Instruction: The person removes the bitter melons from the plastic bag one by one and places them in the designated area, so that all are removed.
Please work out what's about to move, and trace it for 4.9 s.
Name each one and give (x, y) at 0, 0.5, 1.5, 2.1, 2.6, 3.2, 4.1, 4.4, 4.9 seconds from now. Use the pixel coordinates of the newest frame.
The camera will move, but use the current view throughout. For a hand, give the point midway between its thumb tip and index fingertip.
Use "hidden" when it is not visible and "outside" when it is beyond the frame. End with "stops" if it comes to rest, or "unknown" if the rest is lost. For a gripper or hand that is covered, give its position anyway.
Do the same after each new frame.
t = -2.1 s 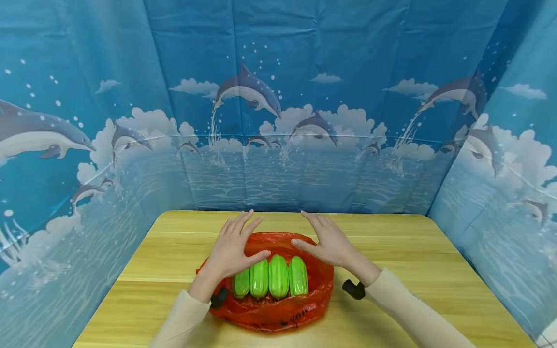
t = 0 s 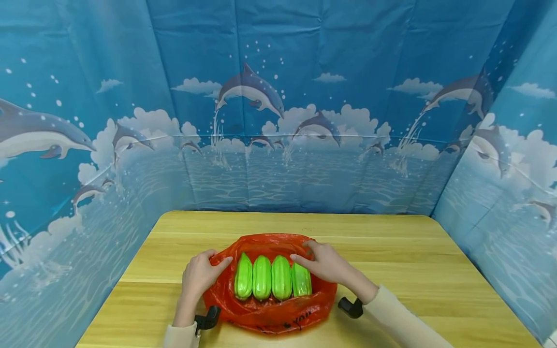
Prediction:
right hand: (305, 251) (306, 254) (306, 264) stops

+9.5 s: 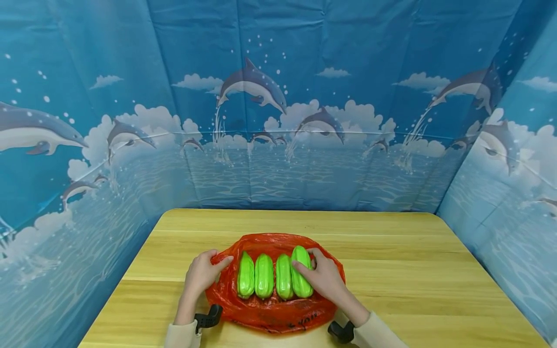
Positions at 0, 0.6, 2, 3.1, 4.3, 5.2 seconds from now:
green bitter melon: (302, 272) (303, 269) (304, 259) (310, 256) (321, 249) (333, 245)
right hand: (307, 258) (307, 256) (310, 244) (316, 240) (328, 234) (341, 230)

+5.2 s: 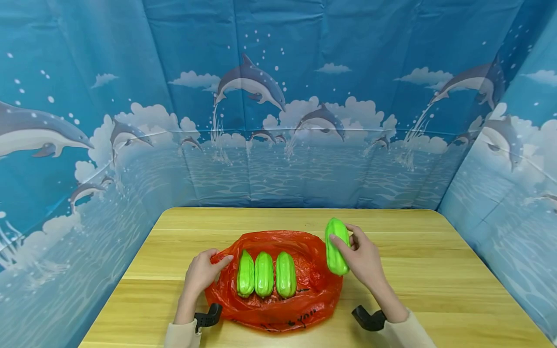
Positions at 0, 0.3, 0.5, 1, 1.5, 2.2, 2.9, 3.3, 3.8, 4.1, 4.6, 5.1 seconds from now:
green bitter melon: (338, 246) (341, 246) (342, 246) (347, 247) (352, 247) (356, 248) (361, 251) (363, 253) (363, 255) (364, 257) (365, 260) (364, 262)
right hand: (345, 231) (349, 230) (350, 231) (354, 231) (359, 231) (363, 232) (368, 234) (369, 237) (370, 239) (371, 241) (372, 245) (371, 246)

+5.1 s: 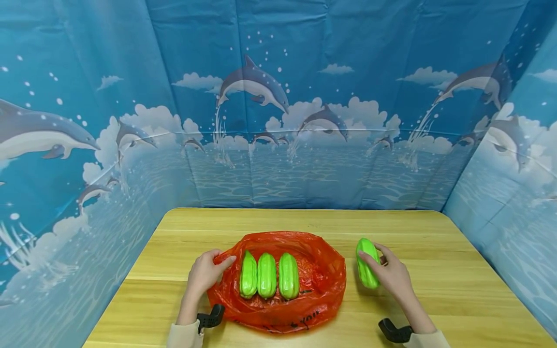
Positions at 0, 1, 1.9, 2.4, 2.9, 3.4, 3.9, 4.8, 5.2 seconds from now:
green bitter melon: (368, 264) (369, 270) (369, 273) (368, 274) (369, 276) stops
right hand: (375, 248) (376, 252) (377, 257) (376, 259) (376, 261) (377, 261) (378, 262) (381, 262) (383, 261)

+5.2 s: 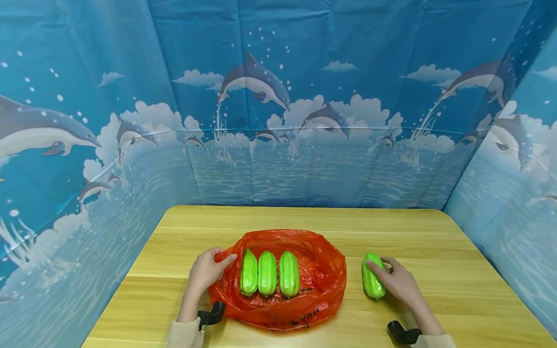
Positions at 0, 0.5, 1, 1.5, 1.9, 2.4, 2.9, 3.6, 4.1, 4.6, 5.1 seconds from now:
right hand: (384, 260) (387, 257) (388, 250) (386, 243) (381, 239) (369, 236) (356, 239) (338, 243) (326, 248) (321, 251) (315, 253)

